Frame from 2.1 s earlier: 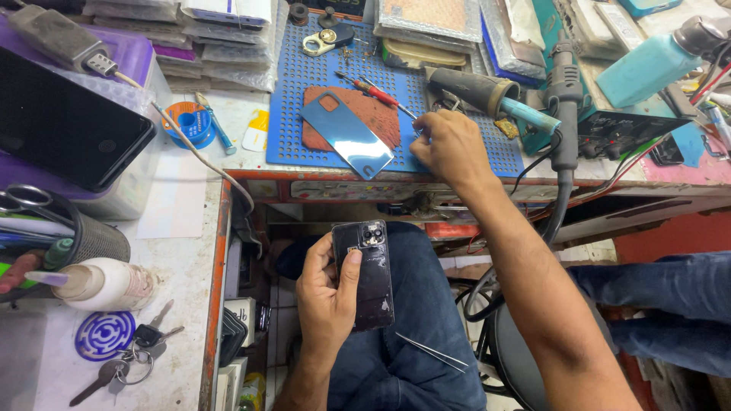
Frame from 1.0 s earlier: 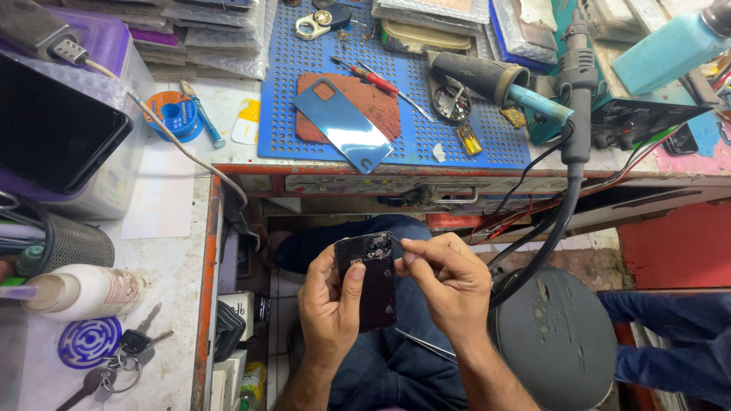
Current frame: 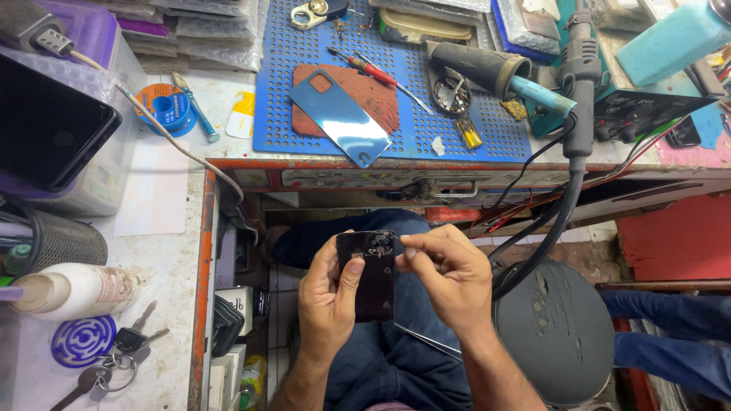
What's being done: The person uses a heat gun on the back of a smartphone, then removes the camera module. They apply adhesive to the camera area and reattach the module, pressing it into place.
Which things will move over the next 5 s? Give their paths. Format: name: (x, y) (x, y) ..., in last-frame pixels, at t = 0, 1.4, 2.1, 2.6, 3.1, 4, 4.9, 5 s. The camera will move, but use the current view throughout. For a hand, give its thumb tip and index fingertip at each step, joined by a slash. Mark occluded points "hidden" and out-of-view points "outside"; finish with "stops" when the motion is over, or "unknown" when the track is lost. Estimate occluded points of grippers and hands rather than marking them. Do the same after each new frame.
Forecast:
black smartphone with exposed back: (369, 276) (371, 274) (374, 272) (348, 269) (341, 258) (325, 292) stops
white squeeze bottle with purple nozzle: (74, 291) (74, 291) (74, 291) (74, 291) (52, 303) (372, 151) stops
thin metal razor blade: (399, 241) (405, 243) (407, 242) hidden hidden (340, 224) (348, 222) (349, 221)
left hand: (359, 262)/(354, 233) (365, 260)/(357, 228) (367, 261)/(362, 230) (333, 246)/(330, 227) (314, 241)/(308, 230) (300, 257)/(299, 244) (305, 258)/(298, 245) (306, 257)/(300, 244)
right hand: (412, 253)/(407, 239) (418, 249)/(412, 239) (420, 249)/(413, 241) (366, 287)/(369, 237) (73, 331)/(60, 251) (403, 162)/(359, 146) (405, 156)/(357, 147) (407, 155)/(361, 144)

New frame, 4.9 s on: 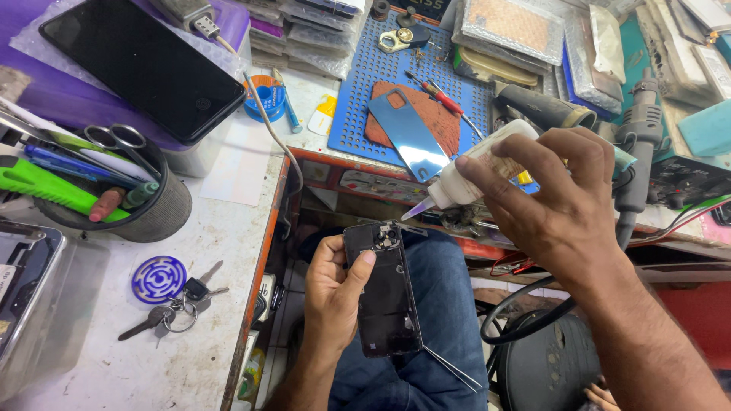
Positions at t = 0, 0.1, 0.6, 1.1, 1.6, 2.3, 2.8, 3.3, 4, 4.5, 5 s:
white squeeze bottle with purple nozzle: (481, 167) (483, 167) (473, 174) (470, 173) (455, 181) (450, 202) (454, 200) (484, 213) (477, 211) (187, 385) (187, 377)
thin metal razor blade: (413, 231) (414, 230) (418, 235) (423, 241) (426, 243) (420, 256) (427, 257) (428, 250) (425, 249) (425, 242) (423, 239)
left hand: (369, 255)/(363, 242) (370, 255)/(364, 242) (376, 259)/(369, 245) (383, 263)/(376, 249) (388, 264)/(380, 247) (377, 258)/(382, 246) (380, 259)/(386, 247) (376, 256)/(385, 245) (375, 255)/(383, 244) (379, 250)/(386, 241) (375, 252)/(382, 237)
right hand: (492, 181)/(460, 164) (492, 181)/(464, 162) (482, 190)/(453, 175) (477, 189)/(448, 177) (459, 201)/(432, 185) (451, 224)/(425, 206) (456, 220)/(433, 205) (493, 230)/(470, 210) (478, 233)/(478, 192) outside/(194, 348) (423, 234)/(430, 204)

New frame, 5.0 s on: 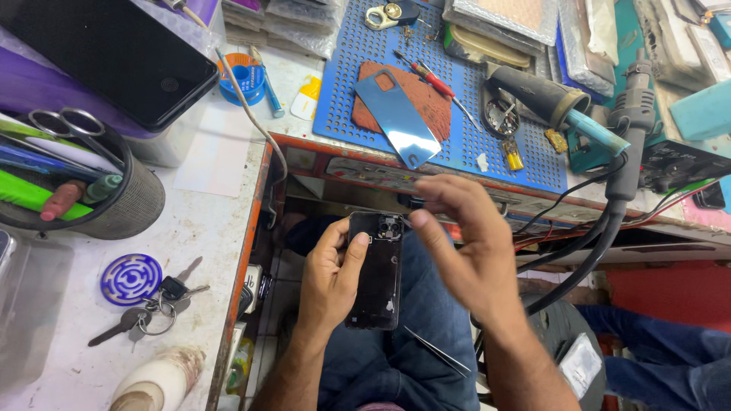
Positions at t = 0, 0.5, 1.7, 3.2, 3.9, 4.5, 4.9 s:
black smartphone with exposed back: (375, 271) (379, 266) (384, 267) (393, 271) (397, 273) (397, 278) (379, 276)
thin metal razor blade: (412, 225) (411, 222) (419, 232) (427, 240) (427, 245) (412, 232) (403, 224)
left hand: (362, 239)/(369, 224) (364, 236)/(373, 220) (373, 242)/(380, 223) (385, 249)/(391, 230) (392, 252)/(397, 235) (395, 253)/(397, 237) (375, 245)/(374, 227)
right hand: (412, 221)/(419, 189) (418, 231)/(412, 220) (429, 239)/(424, 230) (436, 246)/(434, 239) (439, 249)/(432, 245) (439, 251)/(433, 248) (413, 238)/(405, 191)

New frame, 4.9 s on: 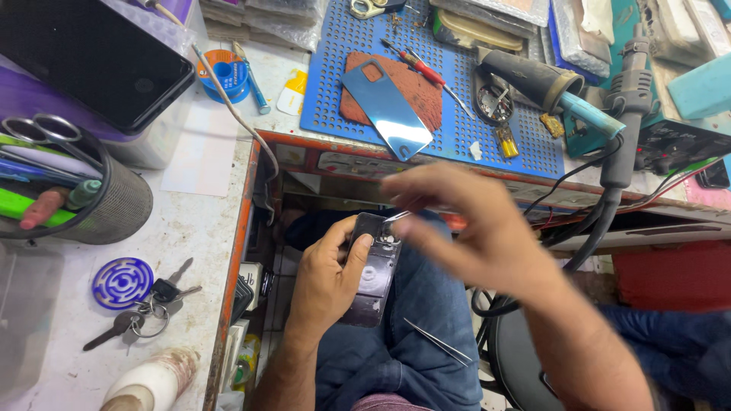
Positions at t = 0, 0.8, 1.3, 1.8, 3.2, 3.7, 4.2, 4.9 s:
black smartphone with exposed back: (371, 271) (355, 274) (359, 279) (359, 278) (362, 276) (366, 272) (367, 269) (374, 276)
white squeeze bottle with purple nozzle: (151, 382) (419, 178) (449, 171) (449, 170) (421, 176) (137, 404) (155, 393) (155, 393)
thin metal razor blade: (395, 217) (389, 215) (384, 214) (383, 214) (386, 215) (391, 215) (392, 218) (402, 235)
left hand: (367, 239)/(366, 221) (345, 242)/(346, 223) (354, 243)/(355, 222) (353, 243)/(353, 220) (351, 246)/(353, 226) (359, 238)/(360, 220) (361, 239)/(363, 217) (376, 245)/(376, 226)
right hand: (400, 231)/(391, 184) (418, 201)/(394, 156) (445, 196)/(415, 170) (436, 200)/(411, 174) (410, 208)/(407, 151) (173, 407)/(120, 382) (401, 217)/(392, 205) (416, 234)/(406, 229)

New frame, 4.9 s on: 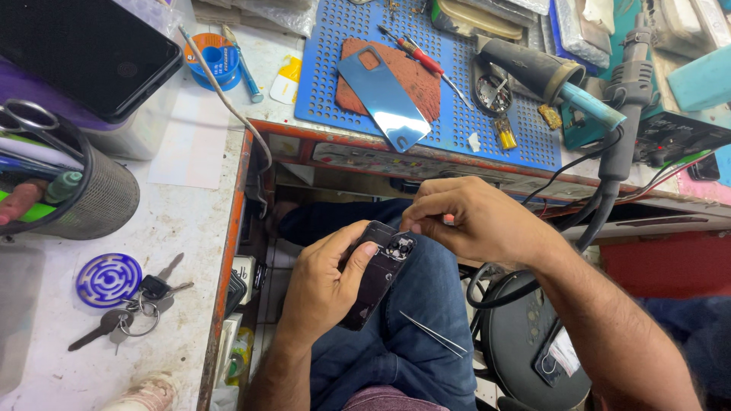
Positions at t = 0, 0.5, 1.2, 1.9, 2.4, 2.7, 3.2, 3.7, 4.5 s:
black smartphone with exposed back: (372, 274) (376, 278) (375, 275) (374, 271) (373, 268) (376, 269) (376, 263) (374, 262) (382, 255)
thin metal razor blade: (401, 233) (409, 241) (419, 238) (412, 232) (406, 231) hidden hidden hidden (403, 232)
left hand: (374, 243)/(374, 223) (381, 251)/(383, 231) (371, 245)/(373, 226) (363, 240)/(366, 220) (359, 237)/(365, 216) (362, 240)/(364, 220) (358, 243)/(354, 220) (356, 240)/(354, 218) (364, 237)/(360, 211)
right hand: (415, 231)/(405, 226) (422, 237)/(411, 238) (433, 238)/(423, 235) (425, 242)/(417, 232) (418, 245)/(412, 233) (414, 248)/(408, 236) (404, 244)/(400, 234) (402, 249)/(397, 239) (412, 240)/(406, 230)

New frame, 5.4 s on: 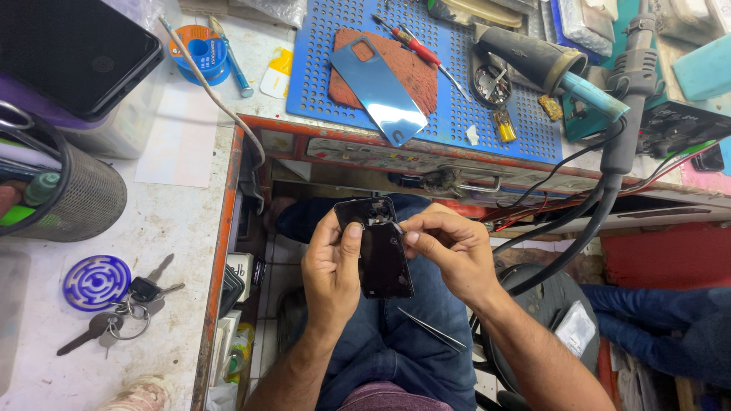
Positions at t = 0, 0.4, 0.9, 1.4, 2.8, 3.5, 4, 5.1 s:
black smartphone with exposed back: (378, 248) (378, 248) (380, 248) (384, 254) (387, 242) (388, 242) (386, 237) (381, 229)
thin metal razor blade: (399, 228) (400, 229) (401, 229) (408, 229) (407, 215) stops
left hand: (354, 228)/(356, 204) (355, 227)/(358, 202) (356, 228)/(361, 203) (362, 231)/(362, 204) (376, 242)/(369, 223) (377, 239)/(365, 219) stops
right hand: (411, 237)/(404, 229) (413, 236)/(405, 228) (414, 239)/(406, 231) (424, 237)/(417, 230) (416, 224)/(410, 205) (407, 220)/(416, 218) stops

